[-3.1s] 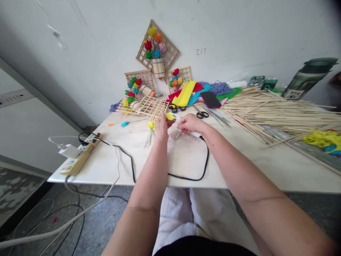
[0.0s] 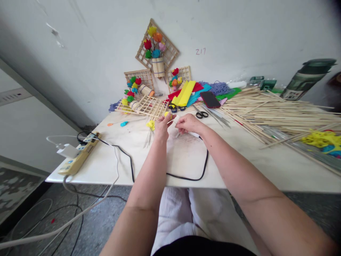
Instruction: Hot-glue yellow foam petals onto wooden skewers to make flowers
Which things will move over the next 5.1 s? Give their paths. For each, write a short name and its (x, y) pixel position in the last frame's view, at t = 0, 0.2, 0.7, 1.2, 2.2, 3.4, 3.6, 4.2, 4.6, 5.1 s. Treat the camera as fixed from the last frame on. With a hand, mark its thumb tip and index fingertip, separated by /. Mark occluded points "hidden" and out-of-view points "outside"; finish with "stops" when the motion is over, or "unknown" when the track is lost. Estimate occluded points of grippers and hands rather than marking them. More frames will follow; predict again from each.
single yellow foam petal on a thin stem: (167, 114) (167, 114) (170, 116) (170, 117) (165, 109) (160, 113) (160, 113) hidden hidden hidden
bunch of yellow foam petals on thin stems: (151, 127) (151, 127) (151, 127) (151, 127) (151, 127) (154, 125) (149, 120) (165, 106) (165, 109) (162, 106)
left hand: (171, 112)/(171, 115) (172, 113)/(173, 116) (168, 111)/(171, 114) (169, 113)/(170, 115) (152, 119)/(153, 122) (152, 134)/(151, 130) (148, 131)/(146, 127) (169, 119)/(167, 116) (174, 115)/(170, 116) (169, 111)/(168, 114)
right hand: (176, 127)/(177, 130) (176, 126)/(177, 128) (176, 127)/(176, 129) (175, 128)/(176, 130) (177, 124)/(177, 127) (172, 128)/(172, 132) (172, 128)/(172, 132) (169, 124)/(169, 128) (171, 125)/(171, 129) (174, 123)/(170, 127)

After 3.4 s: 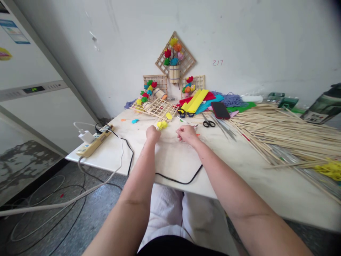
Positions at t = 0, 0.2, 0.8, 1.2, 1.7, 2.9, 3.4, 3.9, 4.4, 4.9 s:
bunch of yellow foam petals on thin stems: (161, 126) (157, 121) (172, 111) (172, 113) (170, 110) (179, 126) (178, 127) (150, 116) (149, 116) (168, 107)
left hand: (158, 134)/(158, 130) (155, 131)/(154, 127) (175, 122)/(173, 120) (180, 120)/(177, 120) (176, 115)/(175, 118) (178, 127)/(176, 128) (180, 128)/(180, 127) (153, 107)/(157, 114) (148, 108)/(157, 114) (176, 114)/(177, 116)
right hand: (177, 132)/(177, 135) (177, 131)/(177, 135) (175, 127)/(175, 131) (176, 128)/(176, 132) (180, 128)/(175, 130) (183, 116)/(179, 109) (182, 117)/(177, 111) (170, 128)/(171, 121) (169, 131)/(171, 127) (176, 123)/(174, 127)

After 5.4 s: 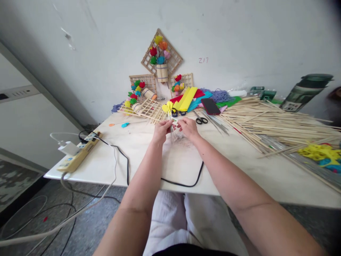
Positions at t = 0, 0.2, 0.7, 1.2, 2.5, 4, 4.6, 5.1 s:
bunch of yellow foam petals on thin stems: (169, 113) (174, 113) (177, 114) stops
left hand: (174, 120)/(174, 122) (178, 123)/(178, 125) (181, 124)/(178, 127) (181, 123)/(177, 126) (181, 122)/(178, 127) (181, 124)/(177, 127) stops
right hand: (179, 121)/(177, 125) (178, 118)/(178, 122) (180, 120)/(180, 122) stops

